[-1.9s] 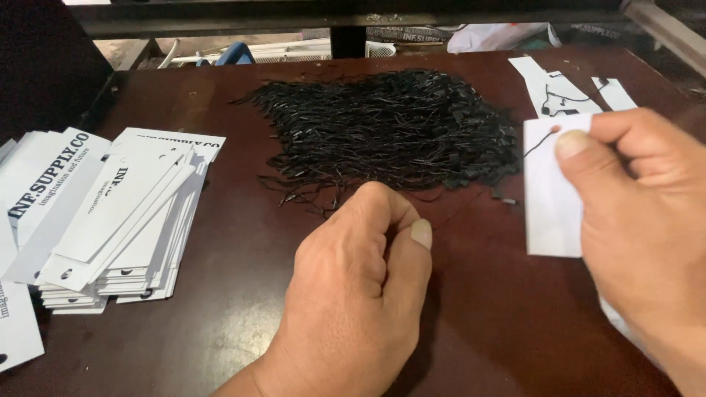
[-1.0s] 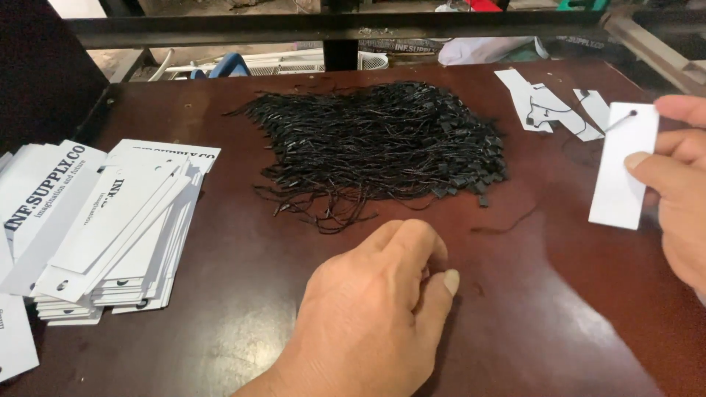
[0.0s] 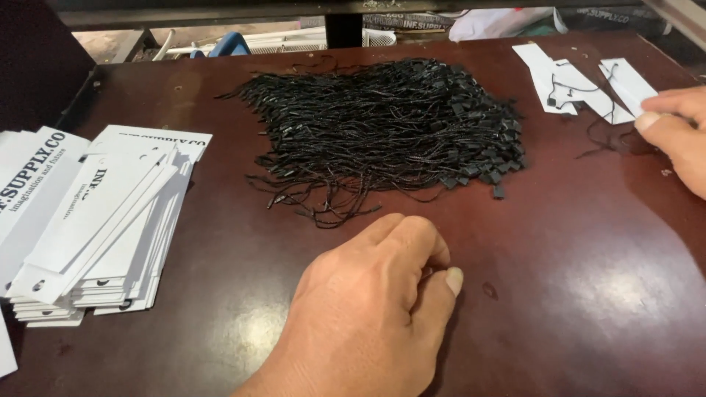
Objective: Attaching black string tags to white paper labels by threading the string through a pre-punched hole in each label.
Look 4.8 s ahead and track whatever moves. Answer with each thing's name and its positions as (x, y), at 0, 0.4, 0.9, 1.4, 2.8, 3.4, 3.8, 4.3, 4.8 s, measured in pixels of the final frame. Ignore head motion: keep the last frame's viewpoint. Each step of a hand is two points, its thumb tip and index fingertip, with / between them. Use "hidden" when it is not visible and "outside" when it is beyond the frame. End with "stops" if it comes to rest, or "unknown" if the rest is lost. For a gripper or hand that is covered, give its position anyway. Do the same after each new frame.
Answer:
black string tag: hidden hidden hidden hidden hidden (500, 168) (504, 168) (515, 154) (565, 164)
left hand: (449, 274)/(433, 271) (442, 277)/(426, 280) (410, 238)/(413, 255) (365, 207)/(368, 230) (452, 263)/(435, 265) (468, 210)/(471, 195) (475, 178)/(476, 174) (467, 175)/(473, 184) (460, 159)/(456, 183)
right hand: (645, 117)/(640, 105) (632, 125)/(640, 81) (496, 229)/(481, 213) (491, 222)/(478, 199) (522, 159)/(519, 188) (512, 179)/(505, 177) (515, 178)/(506, 175) (521, 166)/(525, 157) (626, 173)/(610, 163)

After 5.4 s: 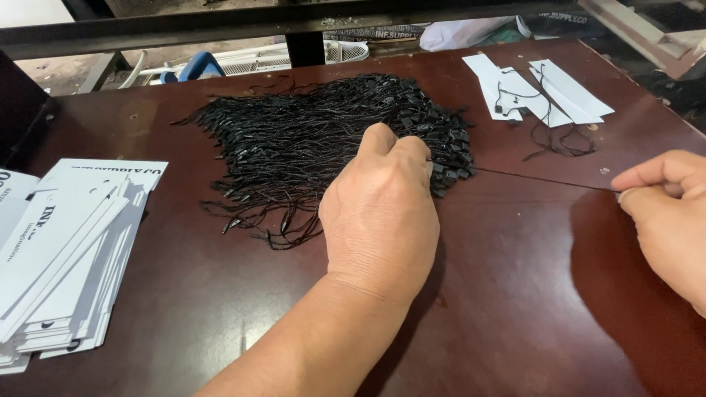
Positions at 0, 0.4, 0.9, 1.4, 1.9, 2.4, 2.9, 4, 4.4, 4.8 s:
black string tag: (541, 179) (545, 203) (520, 203) (488, 203) (511, 218) (505, 224) (484, 188) (449, 225) (448, 236) (448, 233)
white printed paper label: hidden hidden hidden hidden hidden hidden (40, 180) (429, 368) (430, 355) (433, 368)
left hand: (411, 174)/(409, 192) (405, 205)/(410, 201) (431, 173)/(432, 177) (430, 168)/(434, 170) (400, 160)/(408, 147) (108, 185)/(55, 189) (54, 173)/(29, 197) (454, 253)/(447, 267) (419, 237)/(424, 276) (437, 264)/(435, 283)
right hand: (627, 198)/(612, 188) (627, 178)/(620, 148) (450, 196)/(432, 167) (501, 174)/(488, 193) (515, 177)/(518, 187) (508, 183)/(502, 185) (499, 197)/(502, 200) (459, 212)/(455, 219) (459, 217)/(452, 216) (456, 220)/(453, 213)

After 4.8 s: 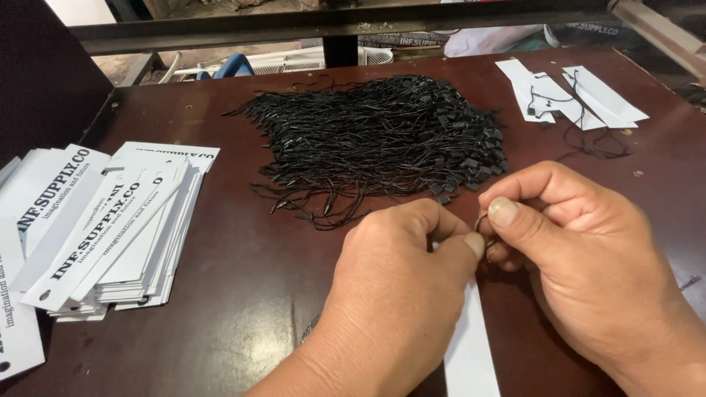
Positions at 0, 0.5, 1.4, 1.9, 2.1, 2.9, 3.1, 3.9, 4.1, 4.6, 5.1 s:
black string tag: (480, 223) (467, 221) (472, 223) (466, 214) (465, 216) hidden hidden (544, 195) (589, 171) (616, 123) (596, 126)
white printed paper label: (469, 336) (475, 336) (452, 322) (455, 286) (459, 287) (517, 307) (512, 300) (617, 211) (645, 191) (663, 120) (622, 112)
left hand: (474, 242)/(471, 260) (475, 234)/(471, 260) (463, 240)/(472, 258) (448, 229)/(451, 204) (453, 230)/(443, 206) (459, 232)/(453, 243) (453, 230)/(447, 240) (453, 243)/(440, 251) (498, 276)/(480, 276) (482, 256)/(467, 253) (479, 257)/(461, 270)
right hand: (490, 208)/(487, 201) (484, 214)/(482, 203) (484, 219)/(477, 221) (483, 216)/(483, 228) (484, 216)/(491, 224) (480, 225)/(462, 236) (489, 244)/(455, 230) (624, 165)/(646, 139) (658, 151)/(658, 139) (671, 115)/(661, 90) unknown

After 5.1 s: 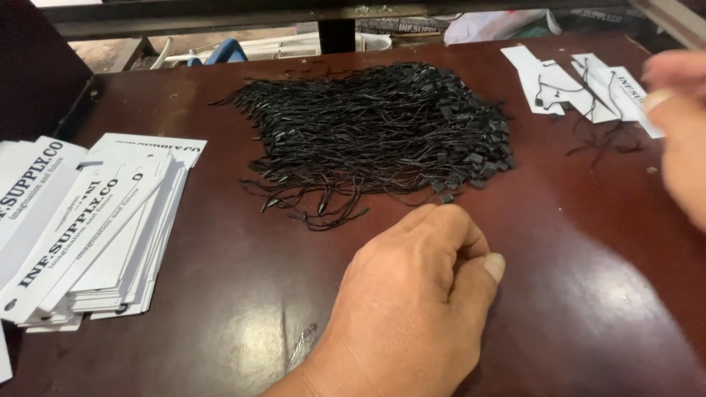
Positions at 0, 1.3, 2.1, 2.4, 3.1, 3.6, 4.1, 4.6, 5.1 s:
black string tag: (445, 198) (445, 198) (500, 195) (511, 201) (519, 194) (570, 146) (561, 159) (472, 215) (458, 215)
left hand: (489, 259)/(469, 273) (498, 265)/(478, 282) (446, 228)/(439, 226) (480, 230)/(485, 202) (479, 200)/(482, 203) (381, 188)/(409, 178) (384, 178)/(394, 182) (457, 209)/(468, 172) (403, 163)/(399, 163)

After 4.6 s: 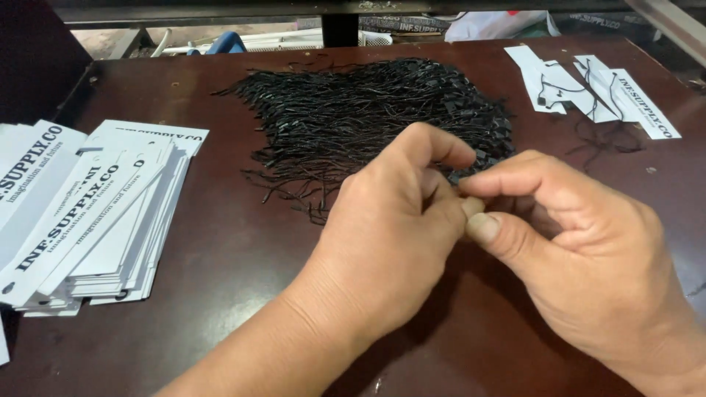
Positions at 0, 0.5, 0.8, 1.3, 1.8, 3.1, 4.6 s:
black string tag: (474, 210) (458, 211) (454, 215) (454, 216) (452, 216) (451, 219) (480, 195)
white printed paper label: hidden hidden hidden hidden (104, 212) (87, 192) (461, 254)
left hand: (457, 205)/(468, 169) (403, 159)/(399, 159) (154, 156)/(127, 160) (130, 177)/(110, 189) (134, 172)/(93, 178) (112, 123)/(96, 155) (424, 211)/(435, 145)
right hand: (470, 221)/(464, 192) (466, 218)/(465, 232) (465, 219)/(466, 236) (465, 221)/(466, 239) (462, 221)/(463, 237) (462, 224)/(462, 242) (482, 204)/(481, 214)

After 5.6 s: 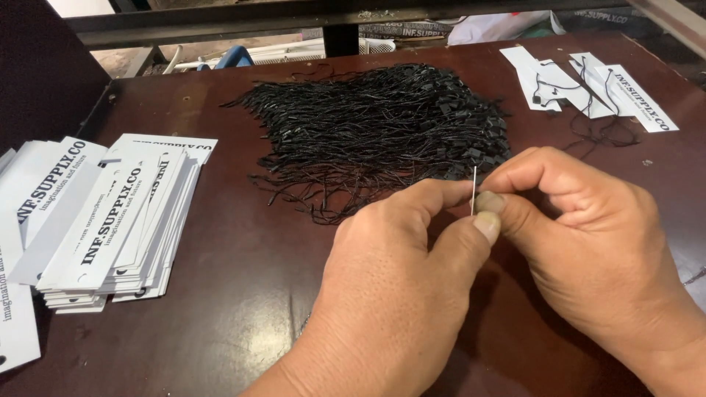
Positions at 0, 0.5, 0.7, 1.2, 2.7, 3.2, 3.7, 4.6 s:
black string tag: (478, 193) (493, 187) (466, 204) hidden (548, 169) (583, 134) (614, 103) (614, 103)
white printed paper label: (473, 198) (474, 267) (475, 281) (494, 303) (616, 190) (623, 145) (631, 96) (631, 96)
left hand: (486, 217)/(500, 212) (485, 192)/(490, 208) (468, 214)/(467, 208) (462, 222)/(445, 236) (457, 231)/(436, 246) (468, 238)/(458, 248) (455, 227)/(445, 243) (324, 175)/(327, 184)
right hand: (479, 197)/(482, 207) (482, 192)/(487, 198) (476, 201)/(473, 207) (478, 222)/(461, 245) (619, 134)/(634, 105) unknown

